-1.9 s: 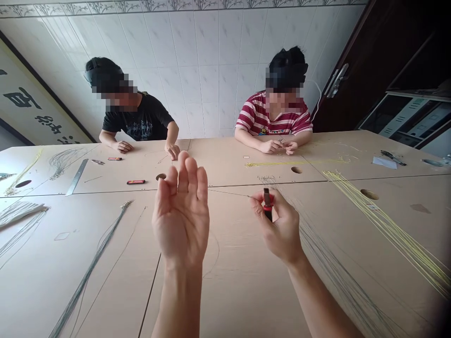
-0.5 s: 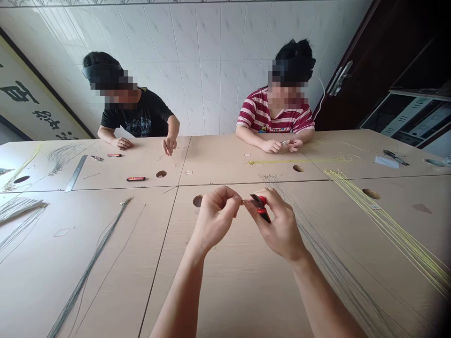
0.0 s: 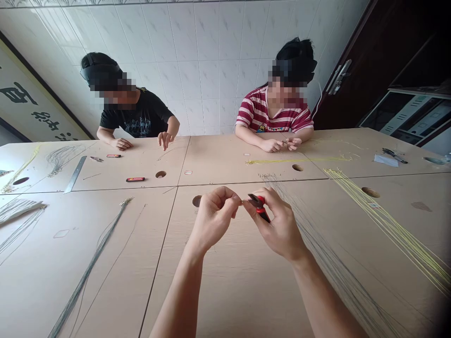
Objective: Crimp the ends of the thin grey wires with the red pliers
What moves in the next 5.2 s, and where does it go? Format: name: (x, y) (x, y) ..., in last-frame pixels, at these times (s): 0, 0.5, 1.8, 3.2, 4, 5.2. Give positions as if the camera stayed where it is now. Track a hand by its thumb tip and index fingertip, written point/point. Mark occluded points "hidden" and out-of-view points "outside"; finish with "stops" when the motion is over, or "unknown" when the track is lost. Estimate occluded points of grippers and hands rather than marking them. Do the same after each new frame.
red-handled pliers: (259, 207) (259, 206) (253, 201) (256, 200) stops
left hand: (235, 201)/(235, 210) (237, 200)/(236, 209) (239, 195)/(240, 204) (240, 194)/(247, 200) (243, 203)/(244, 214) (244, 202)/(244, 212)
right hand: (248, 203)/(249, 208) (248, 204)/(249, 208) (253, 205)/(254, 210) (248, 204)/(252, 214) (249, 207)/(260, 216) (251, 205)/(247, 206)

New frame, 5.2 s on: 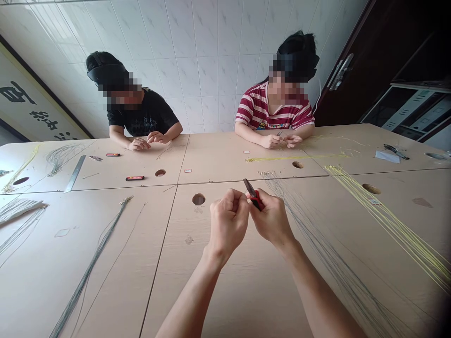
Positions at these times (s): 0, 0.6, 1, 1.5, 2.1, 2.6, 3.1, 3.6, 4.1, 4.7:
red-handled pliers: (254, 195) (255, 198) (252, 200) (251, 201) (251, 200) (254, 198) (252, 201) (264, 195) stops
left hand: (243, 199)/(244, 210) (249, 198)/(232, 215) (243, 200)/(226, 220) (242, 201)/(225, 221) (240, 200)/(225, 218) (237, 196)/(229, 215) (241, 195)/(241, 203) (245, 196)/(244, 204) (240, 198)/(242, 198) (240, 200)/(241, 205)
right hand: (251, 203)/(246, 204) (250, 200)/(263, 212) (247, 206)/(258, 214) (247, 205)/(258, 214) (247, 205)/(257, 212) (252, 205)/(247, 206) (250, 206)/(245, 209) (250, 197)/(250, 202) (249, 198)/(253, 205) (249, 198)/(252, 207)

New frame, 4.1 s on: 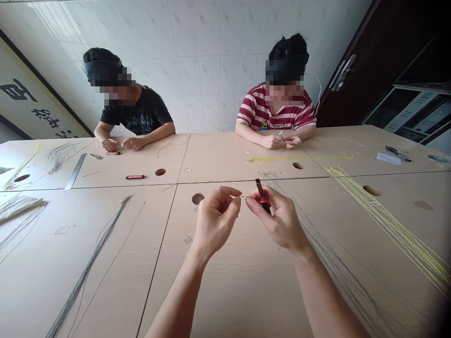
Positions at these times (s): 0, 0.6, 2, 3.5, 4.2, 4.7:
red-handled pliers: (263, 197) (263, 197) (262, 198) (260, 200) (264, 195) (248, 204)
thin grey wire: (244, 197) (244, 198) (244, 197) (227, 236) (199, 201) (181, 262)
left hand: (238, 198)/(241, 198) (239, 200)/(239, 206) (241, 203)/(244, 203) (239, 199)/(240, 207) (186, 214)/(194, 222) unknown
right hand: (248, 198)/(252, 205) (248, 199)/(250, 207) (249, 197)/(254, 207) (246, 199)/(254, 209) (251, 195)/(256, 204) (235, 208)/(243, 215)

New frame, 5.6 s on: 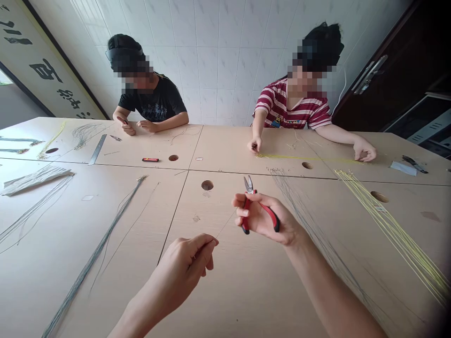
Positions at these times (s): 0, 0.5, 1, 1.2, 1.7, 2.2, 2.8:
red-handled pliers: (253, 201) (277, 186) (291, 178) (289, 183) (284, 189) stops
thin grey wire: (217, 238) (200, 232) (233, 248) (245, 254) (247, 251) stops
left hand: (214, 244)/(219, 256) (175, 251)/(187, 258) (161, 263)/(165, 250) (199, 202)/(203, 199) (256, 201)/(259, 206) (250, 200)/(252, 205) (251, 204)/(251, 206)
right hand: (246, 196)/(238, 197) (269, 182)/(272, 182) (285, 177)/(290, 176) (282, 182)/(289, 182) (278, 190)/(284, 191) stops

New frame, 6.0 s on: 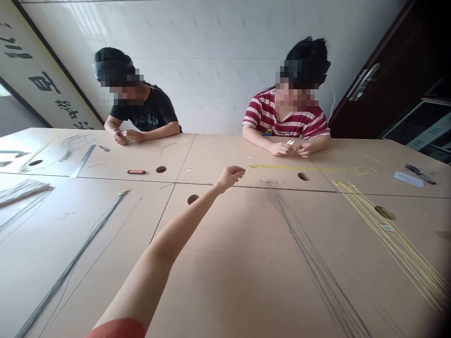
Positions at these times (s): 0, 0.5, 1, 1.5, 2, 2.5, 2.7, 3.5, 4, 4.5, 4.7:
red-handled pliers: hidden hidden (295, 316) (236, 205) (231, 201) (233, 205) (231, 210) (232, 213) (245, 205) (237, 213) (237, 213)
thin grey wire: (106, 250) (82, 289) (92, 272) (63, 303) (113, 269) (107, 270) (109, 270) (155, 252) (199, 236) stops
left hand: (244, 173)/(246, 173) (132, 207)/(128, 206) (157, 199)/(157, 203) (206, 178)/(204, 178) (219, 193)/(215, 192) (207, 195)/(212, 198) (212, 198)/(220, 206) (213, 200)/(213, 210) (218, 198)/(219, 210) (225, 201)/(225, 210) (225, 203)/(227, 211)

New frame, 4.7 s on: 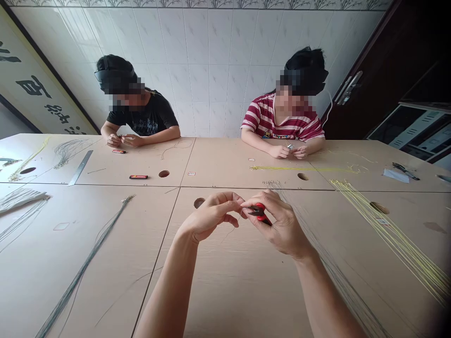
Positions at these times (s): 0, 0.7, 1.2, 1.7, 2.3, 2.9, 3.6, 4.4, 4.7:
red-handled pliers: (257, 212) (258, 206) (259, 203) (261, 204) (260, 206) (258, 207) stops
thin grey wire: (227, 238) (198, 248) (199, 248) (200, 248) (201, 249) (203, 251) (203, 247) (205, 246) (209, 244)
left hand: (245, 203)/(246, 211) (244, 204)/(239, 210) (243, 197)/(237, 208) (242, 198)/(238, 209) (244, 201)/(240, 210) (237, 199)/(235, 206) (239, 201)/(240, 208) (239, 202)/(240, 209) (235, 199)/(236, 207)
right hand: (251, 210)/(244, 212) (249, 206)/(252, 213) (247, 204)/(249, 207) (250, 203)/(254, 209) (250, 204)/(257, 212) (248, 204)/(258, 214) (247, 208)/(252, 215) stops

